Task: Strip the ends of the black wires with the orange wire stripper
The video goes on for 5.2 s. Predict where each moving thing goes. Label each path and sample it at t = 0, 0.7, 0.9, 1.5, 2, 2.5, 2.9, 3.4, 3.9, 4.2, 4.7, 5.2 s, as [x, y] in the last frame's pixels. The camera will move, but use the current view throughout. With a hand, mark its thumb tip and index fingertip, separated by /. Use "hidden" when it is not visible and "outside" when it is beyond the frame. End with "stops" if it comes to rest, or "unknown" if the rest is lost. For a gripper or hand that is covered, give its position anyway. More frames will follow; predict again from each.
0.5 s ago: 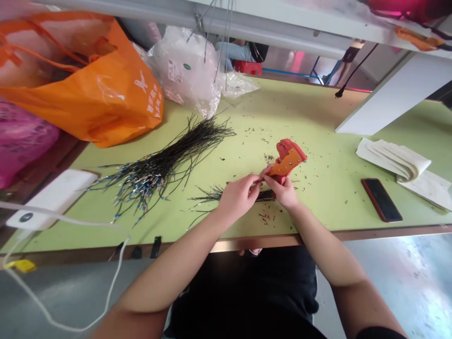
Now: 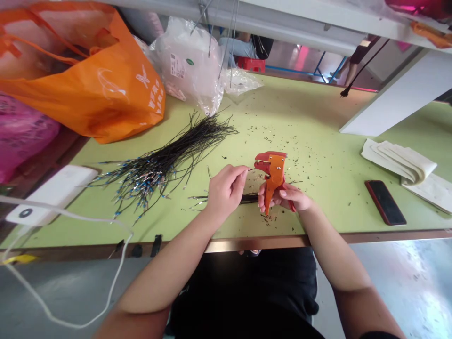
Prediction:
orange wire stripper: [274, 175] [271, 179] [271, 179] [271, 179] [272, 179] [266, 176] [276, 174] [276, 168] [280, 166] [278, 168] [271, 170] hidden
single black wire: [227, 179] [225, 179] [225, 179] [224, 179] [224, 179] [223, 178] [219, 174] [223, 177] [226, 179] [229, 181] [231, 183] [231, 186]
left hand: [245, 173]/[250, 172] [241, 171]/[247, 173] [241, 171]/[246, 173] [241, 171]/[246, 173] [241, 171]/[246, 174] [238, 169]/[244, 173] [229, 162]/[235, 166] [241, 167]/[245, 167] [245, 170]/[250, 171] [248, 173]/[254, 172] [251, 175]/[255, 175] [254, 177]/[254, 183]
right hand: [280, 193]/[264, 196] [274, 197]/[263, 200] [271, 196]/[264, 199] [272, 196]/[265, 200] [272, 197]/[268, 202] [264, 192]/[268, 200] [274, 192]/[272, 199] [272, 181]/[261, 179] [269, 174]/[262, 173] [266, 179]/[264, 178] [262, 182]/[262, 190] unknown

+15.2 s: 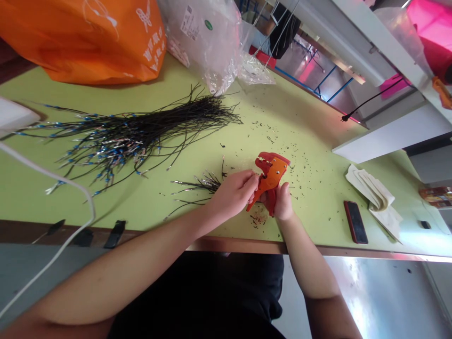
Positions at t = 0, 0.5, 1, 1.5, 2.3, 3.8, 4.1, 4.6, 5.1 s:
single black wire: [236, 183] [236, 181] [237, 180] [237, 180] [236, 181] [226, 176] [220, 179] [221, 179] [226, 179]
left hand: [259, 177]/[254, 194] [258, 178]/[254, 191] [260, 179]/[252, 194] [258, 178]/[253, 193] [259, 178]/[256, 196] [252, 177]/[249, 184] [250, 179]/[247, 186] [254, 181]/[248, 189] [256, 182]/[250, 191]
right hand: [286, 182]/[252, 186] [286, 183]/[251, 189] [284, 185]/[252, 193] [287, 185]/[251, 190] [278, 186]/[253, 199] [279, 180]/[256, 196] [272, 183]/[254, 194] [271, 180]/[252, 188] [273, 179]/[253, 193]

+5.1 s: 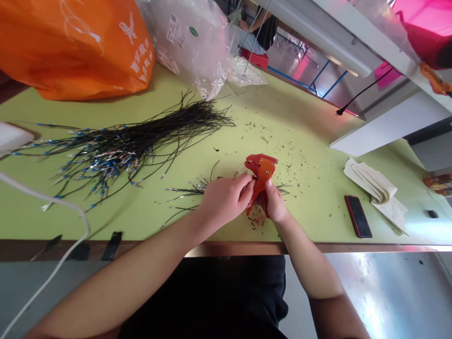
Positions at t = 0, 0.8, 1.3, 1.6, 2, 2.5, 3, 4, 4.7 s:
orange wire stripper: [262, 177] [265, 176] [263, 177] [261, 177] [261, 178] [270, 183] [268, 187] [266, 184] [267, 180]
left hand: [250, 183]/[245, 193] [248, 182]/[245, 191] [250, 182]/[243, 196] [248, 182]/[243, 196] [248, 183]/[242, 196] [245, 179]/[235, 193] [245, 174]/[236, 189] [247, 171]/[236, 185] [245, 166]/[240, 179]
right hand: [268, 179]/[249, 194] [277, 179]/[247, 194] [274, 182]/[248, 195] [271, 184]/[248, 195] [268, 184]/[246, 193] [287, 180]/[256, 197] [282, 188]/[255, 204] [268, 189]/[256, 202] [270, 185]/[259, 199]

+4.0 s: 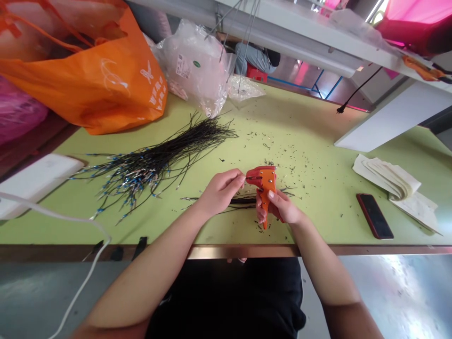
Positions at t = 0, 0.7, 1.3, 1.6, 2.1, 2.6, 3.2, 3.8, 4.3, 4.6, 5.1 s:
orange wire stripper: [266, 186] [268, 183] [272, 178] [269, 178] [264, 179] [265, 179] [263, 180] [266, 180] [268, 180] [268, 180] [283, 172]
left hand: [246, 176]/[239, 190] [245, 172]/[242, 184] [247, 182]/[244, 191] [248, 182]/[246, 192] [250, 184]/[245, 195] [249, 185]/[245, 196] [249, 185]/[245, 195] [252, 188]/[248, 197] stops
right hand: [268, 191]/[259, 204] [269, 187]/[262, 202] [278, 184]/[259, 190] [274, 186]/[257, 195] [267, 188]/[253, 187] [273, 186]/[252, 190] [277, 186]/[248, 185] [273, 184]/[253, 187] [271, 186]/[257, 189] [270, 187]/[259, 198] [271, 181]/[267, 185]

